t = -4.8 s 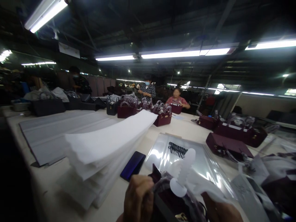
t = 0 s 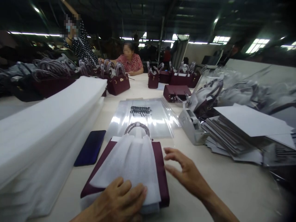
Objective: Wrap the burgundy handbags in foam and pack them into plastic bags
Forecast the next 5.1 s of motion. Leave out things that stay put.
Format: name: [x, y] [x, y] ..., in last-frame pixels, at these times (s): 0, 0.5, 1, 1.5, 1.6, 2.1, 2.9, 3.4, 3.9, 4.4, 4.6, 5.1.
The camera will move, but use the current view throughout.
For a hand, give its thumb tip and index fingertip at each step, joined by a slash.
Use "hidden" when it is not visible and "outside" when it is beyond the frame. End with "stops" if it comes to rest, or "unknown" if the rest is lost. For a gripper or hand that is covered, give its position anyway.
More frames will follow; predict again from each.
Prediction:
white foam sheet: [129, 170] [129, 166] [128, 166] [129, 164] [129, 165] [129, 164] [130, 164] [131, 164] [131, 166] [130, 168] [129, 168] [133, 167]
clear tape strip: hidden [202, 127] [205, 142] [145, 184] [136, 204] [137, 207] [144, 203] [148, 197] [153, 192] [144, 206] [144, 211] hidden
left hand: [143, 211]/[147, 193] [141, 199]/[147, 194] [136, 197]/[146, 196] [137, 207]/[144, 198] [136, 205]/[143, 200] [136, 206]/[138, 204] [137, 212]/[139, 206] [148, 202]/[142, 206] [150, 211]/[144, 209] outside/[142, 211] [141, 219]/[141, 213] [151, 208]/[148, 207]
right hand: [170, 163]/[168, 160] [201, 124]/[202, 128] [207, 141]/[211, 144] [160, 189]/[156, 196] [150, 195]/[148, 204] [146, 196]/[146, 209] [149, 202]/[148, 209] [160, 219]/[162, 214] [155, 184]/[154, 178] outside outside [165, 217]/[159, 203]

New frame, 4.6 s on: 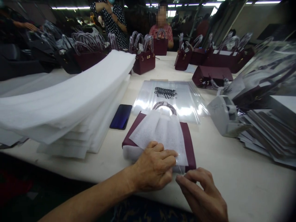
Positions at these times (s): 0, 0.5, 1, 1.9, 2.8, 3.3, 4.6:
burgundy handbag: [160, 141] [161, 140] [161, 147] [157, 149] [160, 143] [162, 144] [162, 148]
white foam sheet: [160, 134] [162, 135] [164, 142] [158, 135] [161, 140] [162, 138] [162, 145]
clear tape strip: [179, 165] hidden hidden hidden [179, 157] stops
left hand: [171, 171]/[171, 168] [178, 168]/[176, 167] [121, 157]/[120, 152] [135, 152]/[133, 154] [127, 146]/[130, 136] [133, 161]/[132, 162] [133, 140]/[134, 135]
right hand: [187, 181]/[180, 179] [197, 175]/[194, 163] [133, 145]/[137, 128] [150, 134]/[147, 128] [145, 157]/[134, 152] [146, 146]/[139, 141] [146, 171]/[135, 164]

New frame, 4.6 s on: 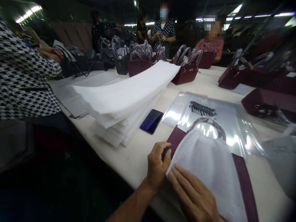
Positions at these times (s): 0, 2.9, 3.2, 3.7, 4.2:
burgundy handbag: [207, 176] [200, 166] [204, 167] [204, 167] [199, 164]
white foam sheet: [207, 171] [201, 163] [205, 163] [203, 163] [200, 162]
left hand: [169, 150]/[171, 146] [171, 167]/[174, 150] [168, 167]/[179, 159] [171, 167]/[180, 164] [175, 182]/[179, 165]
right hand: [182, 191]/[170, 177] [270, 198]/[241, 178] [191, 172]/[180, 172] [190, 185]/[184, 173] [240, 215]/[221, 216]

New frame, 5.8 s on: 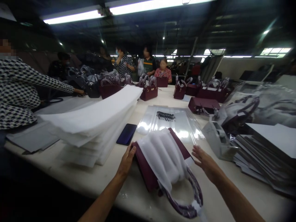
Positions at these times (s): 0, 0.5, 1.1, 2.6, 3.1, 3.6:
burgundy handbag: [161, 160] [176, 161] [156, 141] stops
white foam sheet: [163, 157] [172, 143] [161, 122] stops
left hand: [134, 146]/[134, 141] [151, 135]/[155, 136] [159, 136]/[160, 130] [155, 134]/[153, 134] [166, 131]/[164, 130] [163, 130]/[162, 132]
right hand: [200, 148]/[194, 148] [202, 151]/[201, 149] [174, 142]/[172, 135] [174, 135]/[177, 137] [171, 133]/[175, 134] [173, 128]/[175, 132]

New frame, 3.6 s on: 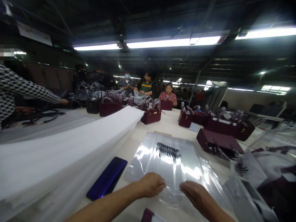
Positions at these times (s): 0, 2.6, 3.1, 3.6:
clear printed plastic bag: [168, 164] [163, 168] [161, 175] [159, 181]
left hand: [165, 187]/[163, 190] [172, 208]/[178, 215] unknown

